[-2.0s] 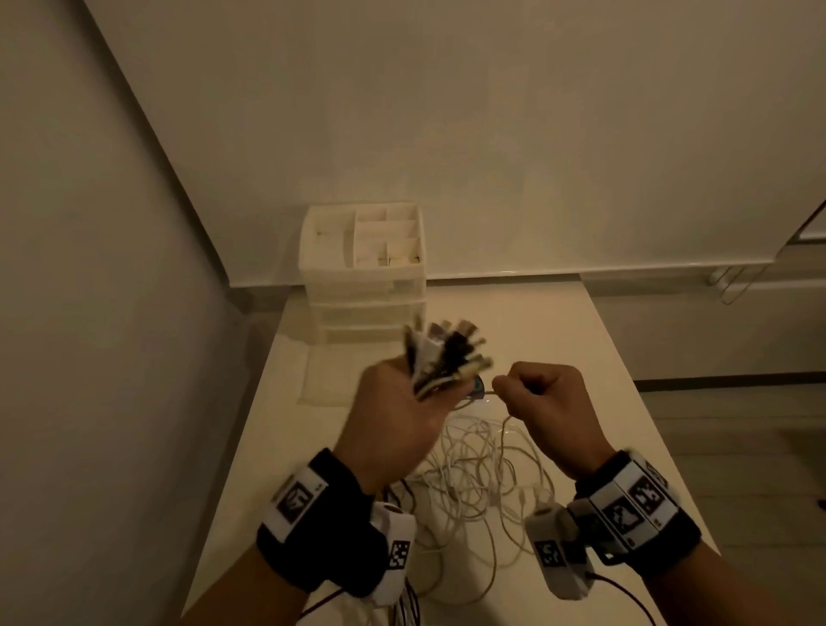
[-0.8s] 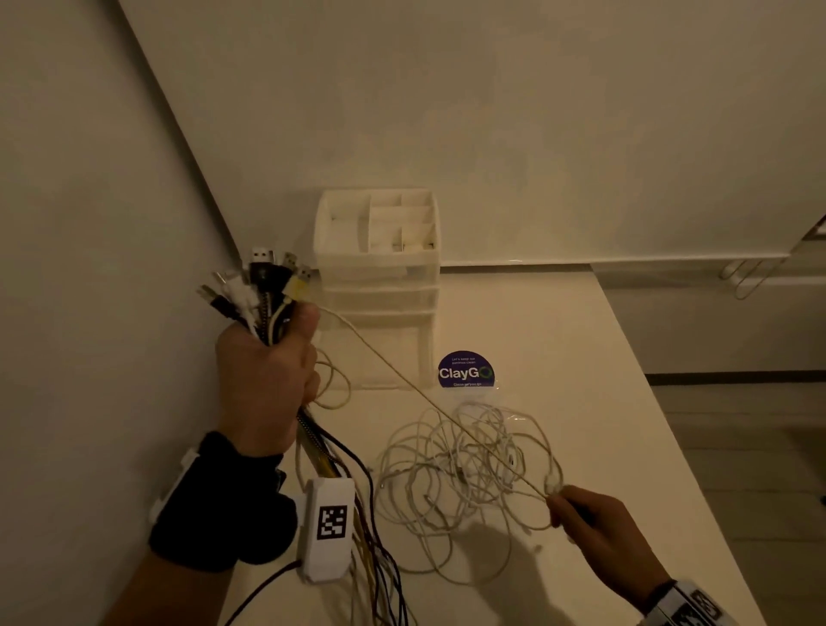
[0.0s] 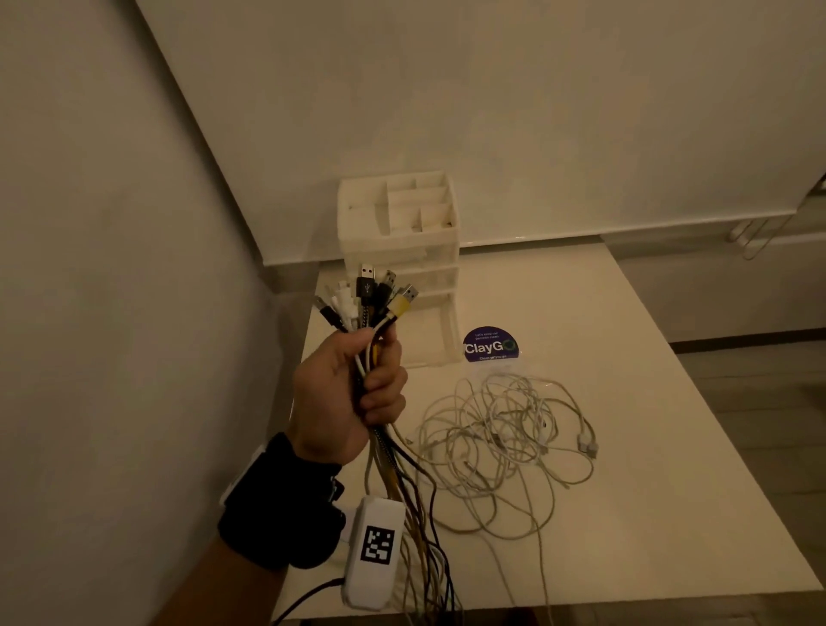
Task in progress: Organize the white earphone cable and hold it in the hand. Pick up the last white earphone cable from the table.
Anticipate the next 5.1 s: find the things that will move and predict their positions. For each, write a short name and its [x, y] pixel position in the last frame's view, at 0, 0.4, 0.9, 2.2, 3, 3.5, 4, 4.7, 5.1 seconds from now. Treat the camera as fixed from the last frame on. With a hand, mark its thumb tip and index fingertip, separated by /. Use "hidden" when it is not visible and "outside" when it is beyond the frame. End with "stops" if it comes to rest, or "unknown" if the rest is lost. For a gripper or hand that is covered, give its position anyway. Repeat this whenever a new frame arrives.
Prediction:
bundle of USB cables: [365, 361] [436, 384] [397, 373] [455, 321] [502, 294] [499, 306] [457, 312] [479, 309] [493, 304]
white USB cable: hidden hidden hidden [573, 409] [580, 340] [548, 349] [511, 336] [528, 342] [547, 340]
left hand: [381, 334]/[397, 342] [453, 354]/[454, 402] [410, 346]/[413, 389] [455, 285]/[470, 301] [537, 271]/[515, 298] [525, 278]/[526, 322] [468, 277]/[498, 304] [521, 307]/[522, 310] [522, 308]/[535, 294]

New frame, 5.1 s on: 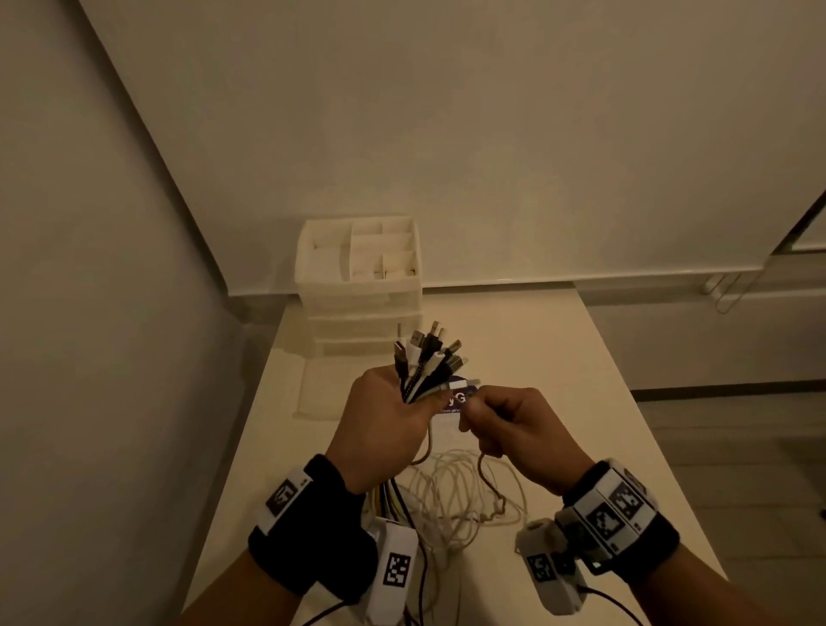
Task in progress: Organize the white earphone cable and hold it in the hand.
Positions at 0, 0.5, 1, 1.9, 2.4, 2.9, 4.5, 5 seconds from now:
bundle of USB cables: [418, 383] [324, 345] [437, 381] [413, 377] [265, 329] [317, 350] [240, 342] hidden
white USB cable: [475, 426] [457, 377] [497, 405] [469, 422] [400, 364] [419, 419] [473, 344] hidden
left hand: [451, 388]/[461, 378] [374, 323]/[370, 315] [458, 385]/[466, 380] [452, 376]/[457, 359] [315, 295]/[324, 322] [368, 332]/[354, 314] [296, 318]/[294, 340] unknown
right hand: [466, 398]/[463, 430] [478, 389]/[488, 425] [474, 389]/[469, 416] [457, 362]/[456, 398] [464, 410]/[464, 434] [466, 421]/[462, 426] [534, 423]/[521, 426] unknown

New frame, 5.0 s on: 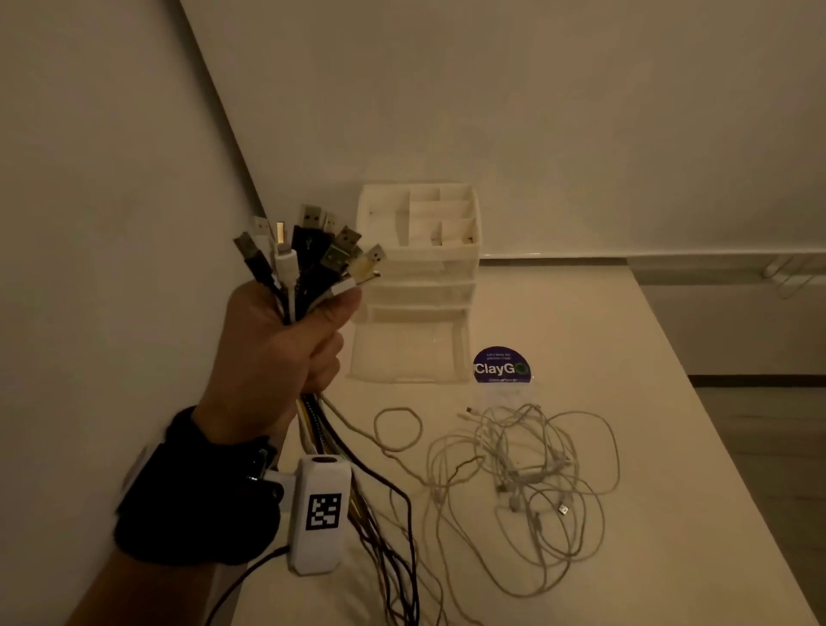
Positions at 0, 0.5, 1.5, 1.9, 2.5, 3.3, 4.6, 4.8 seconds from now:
bundle of USB cables: hidden hidden [350, 326] [320, 327] [347, 343] [453, 316] [380, 326] [496, 370]
white USB cable: hidden hidden hidden hidden [484, 415] [549, 349] [522, 427] [542, 421]

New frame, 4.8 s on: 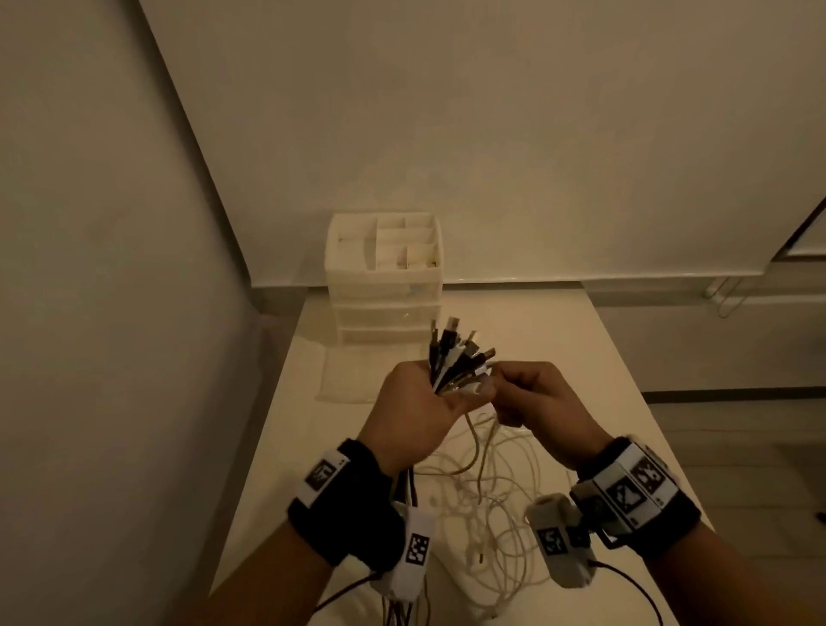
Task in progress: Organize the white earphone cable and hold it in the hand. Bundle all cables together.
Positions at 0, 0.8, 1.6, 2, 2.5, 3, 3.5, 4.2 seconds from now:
bundle of USB cables: [445, 374] [269, 308] [478, 346] [375, 319] [328, 357] [327, 391] [351, 418] [338, 386]
white USB cable: [488, 419] [414, 362] [522, 387] [469, 364] [416, 544] [373, 547] hidden hidden
left hand: [490, 384]/[484, 381] [299, 283]/[307, 315] [505, 352]/[511, 343] [409, 303]/[407, 336] [375, 343]/[352, 366] [351, 382]/[370, 372] [377, 402]/[382, 414] [360, 431]/[368, 410]
right hand: [481, 383]/[500, 412] [495, 413]/[506, 442] [533, 339]/[545, 373] [528, 404]/[535, 443] outside outside/[511, 569] [307, 544]/[333, 572] [356, 609]/outside

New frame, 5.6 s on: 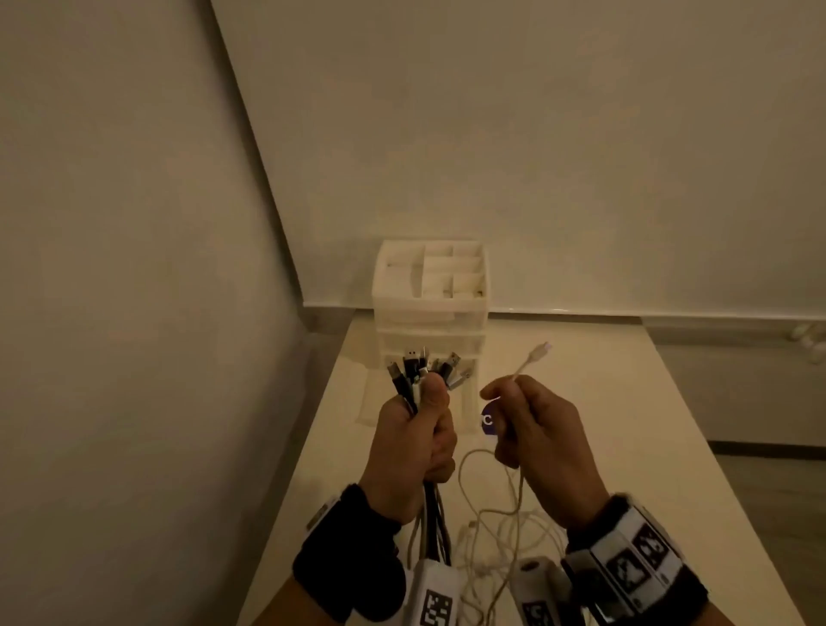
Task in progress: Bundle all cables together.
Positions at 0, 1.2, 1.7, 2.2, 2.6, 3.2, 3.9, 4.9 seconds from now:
bundle of USB cables: [423, 407] [380, 331] [510, 384] [349, 342] [485, 373] [402, 339] [500, 392] [469, 390]
white USB cable: [519, 413] [494, 466] [542, 431] [465, 381] [535, 418] [492, 379] [535, 432] [538, 420]
left hand: [438, 375]/[437, 422] [415, 301]/[396, 339] [547, 391]/[549, 405] [382, 321]/[379, 349] [523, 384]/[526, 370] [428, 328]/[428, 335] [528, 401]/[527, 391] [505, 398]/[505, 385]
right hand: [505, 383]/[483, 401] [545, 467]/[574, 503] [542, 403]/[540, 421] [545, 429]/[557, 460] [530, 402]/[564, 424] [544, 409]/[553, 442] [544, 391]/[561, 420] [541, 427]/[553, 458]

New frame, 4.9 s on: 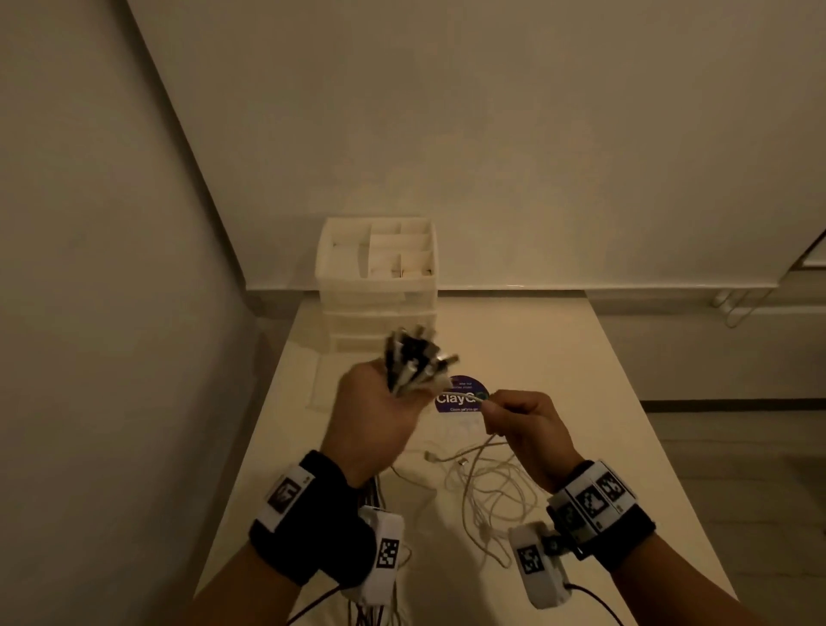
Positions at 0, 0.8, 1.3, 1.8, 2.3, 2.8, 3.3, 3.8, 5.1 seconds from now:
bundle of USB cables: [407, 374] [320, 352] [291, 372] [299, 392] [281, 414] [281, 424] [281, 435] [281, 447] [265, 453]
white USB cable: [478, 400] [428, 370] [468, 325] [454, 375] [465, 375] [435, 441] [400, 519] [358, 612] [403, 563]
left hand: [444, 381]/[443, 367] [359, 333]/[357, 332] [328, 357]/[323, 372] [342, 375]/[343, 368] [326, 393]/[321, 417] unknown
right hand: [481, 406]/[494, 435] [461, 416]/[458, 436] [544, 373]/[533, 389] [595, 399]/[596, 414] [605, 415]/[609, 447] unknown

